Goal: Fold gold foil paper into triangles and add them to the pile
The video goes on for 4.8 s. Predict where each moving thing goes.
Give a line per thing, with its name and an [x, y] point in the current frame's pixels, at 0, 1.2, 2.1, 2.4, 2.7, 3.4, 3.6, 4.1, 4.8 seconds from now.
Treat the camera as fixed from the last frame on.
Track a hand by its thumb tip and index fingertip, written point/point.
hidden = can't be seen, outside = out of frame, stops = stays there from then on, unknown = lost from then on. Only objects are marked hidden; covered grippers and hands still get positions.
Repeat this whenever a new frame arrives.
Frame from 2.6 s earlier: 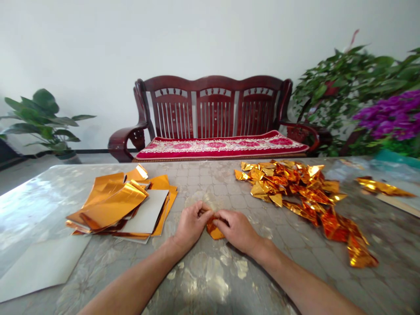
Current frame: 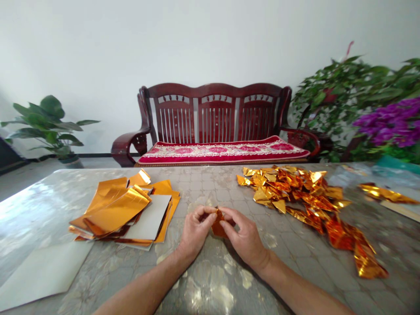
small folded gold foil piece: [220, 225] [222, 229] [224, 230] [224, 233] [225, 235] [225, 234] [224, 233] [220, 224] [217, 214]
left hand: [217, 214]/[217, 214] [217, 216]/[217, 219] [215, 216]/[215, 219] [217, 217]/[215, 223] [215, 211]/[215, 221] [222, 221]/[217, 228] [216, 220]/[215, 227] [219, 216]/[214, 222] [208, 209]/[207, 214]
right hand: [224, 221]/[218, 210] [222, 217]/[219, 217] [222, 217]/[220, 218] [222, 218]/[221, 223] [221, 218]/[222, 224] [223, 220]/[221, 223] [222, 219]/[219, 220] [222, 219]/[219, 213] [231, 209]/[226, 203]

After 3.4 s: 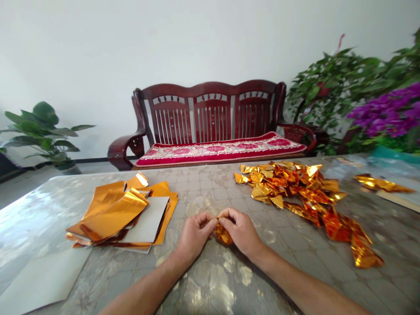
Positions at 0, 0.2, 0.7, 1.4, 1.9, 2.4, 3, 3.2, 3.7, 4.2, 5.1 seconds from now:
small folded gold foil piece: [223, 233] [222, 231] [218, 223] [215, 213] [215, 215] [215, 213] [215, 211] [214, 211] [216, 213] stops
left hand: [219, 220]/[215, 227] [214, 219]/[213, 226] [216, 215]/[212, 222] [206, 208]/[204, 214] [206, 210]/[206, 214] [205, 213]/[205, 215] [206, 215]/[208, 219] [205, 213]/[205, 215] [208, 212]/[205, 215] [205, 209]/[204, 216] [205, 212]/[202, 212]
right hand: [220, 218]/[218, 222] [220, 218]/[216, 219] [219, 218]/[217, 212] [228, 208]/[223, 201] [229, 209]/[225, 197] [227, 208]/[225, 199] [230, 207]/[223, 203] [229, 208]/[223, 203] [227, 207]/[224, 204] [226, 208]/[226, 213] [228, 212]/[225, 214]

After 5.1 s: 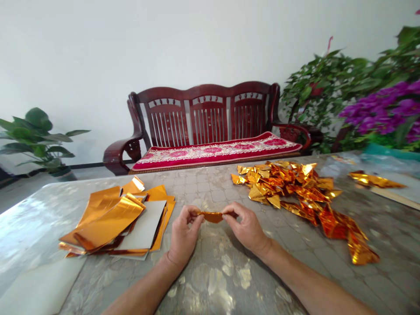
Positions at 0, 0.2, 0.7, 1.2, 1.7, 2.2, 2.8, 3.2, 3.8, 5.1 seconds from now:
small folded gold foil piece: [213, 217] [214, 218] [214, 219] [214, 220] [214, 223] stops
left hand: [202, 215]/[200, 215] [202, 217]/[204, 217] [203, 218]/[210, 218] [203, 218]/[209, 220] [204, 220]/[211, 220] [204, 221]/[212, 221] [206, 223]/[214, 226] [205, 224]/[214, 227] stops
right hand: [225, 214]/[223, 216] [226, 215]/[222, 217] [227, 216]/[221, 217] [226, 217]/[221, 218] [225, 218]/[214, 218] [227, 218]/[218, 223] [227, 221]/[218, 225] [227, 225]/[217, 228] stops

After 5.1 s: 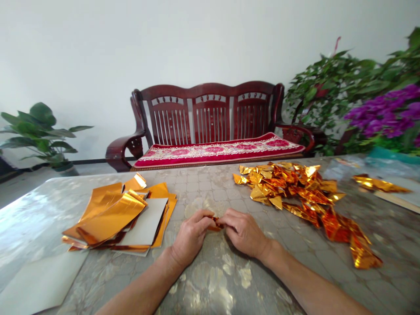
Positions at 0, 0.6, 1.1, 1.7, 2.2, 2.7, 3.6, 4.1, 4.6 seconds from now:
left hand: [208, 223]/[216, 229] [209, 223]/[217, 228] [210, 223]/[217, 229] [209, 223]/[217, 229] [210, 223]/[217, 229] [207, 218]/[210, 210] [207, 217]/[211, 219] [208, 217]/[212, 220] [209, 218]/[212, 223]
right hand: [229, 225]/[216, 226] [227, 224]/[216, 225] [226, 224]/[216, 225] [226, 223]/[216, 225] [227, 224]/[216, 226] [229, 222]/[216, 222] [225, 217]/[217, 216] [224, 220]/[217, 220] [225, 221]/[217, 222]

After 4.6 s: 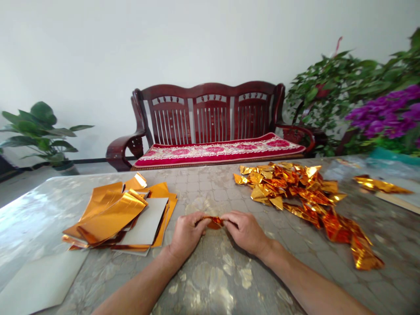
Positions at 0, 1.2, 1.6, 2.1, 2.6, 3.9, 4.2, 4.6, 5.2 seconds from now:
small folded gold foil piece: [215, 222] [215, 223] [215, 223] [215, 223] [214, 225] [215, 223] [216, 224] [216, 227] [216, 231]
left hand: [210, 218]/[212, 223] [209, 218]/[212, 225] [209, 219]/[212, 224] [210, 219]/[212, 223] [210, 219]/[212, 224] [210, 219]/[213, 224] [211, 219]/[213, 225] [213, 222]/[216, 228] [214, 224]/[217, 233]
right hand: [226, 221]/[218, 222] [226, 221]/[217, 222] [226, 222]/[217, 223] [227, 221]/[219, 219] [228, 226]/[217, 226] [225, 221]/[218, 223] [225, 222]/[218, 224] [226, 224]/[219, 227] [225, 226]/[219, 232]

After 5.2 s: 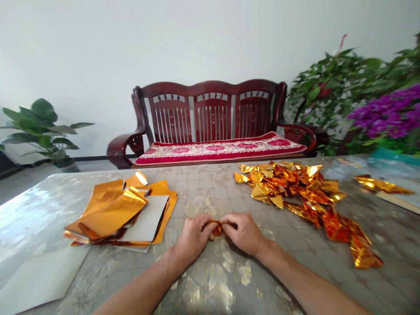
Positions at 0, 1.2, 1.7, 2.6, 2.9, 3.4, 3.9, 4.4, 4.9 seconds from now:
small folded gold foil piece: [217, 228] [218, 228] [217, 222] [216, 221] [216, 221] [217, 220] [218, 221] [217, 221] [221, 210]
left hand: [215, 222]/[217, 230] [215, 222]/[218, 231] [213, 219]/[216, 222] [213, 218]/[215, 222] [213, 218]/[215, 221] [212, 217]/[216, 220] [214, 219]/[217, 224] [213, 218]/[216, 221] [208, 217]/[209, 204]
right hand: [226, 224]/[219, 230] [226, 224]/[221, 230] [226, 221]/[217, 218] [224, 220]/[217, 220] [225, 219]/[216, 219] [224, 220]/[216, 220] [225, 220]/[217, 221] [225, 220]/[216, 220] [232, 210]/[224, 209]

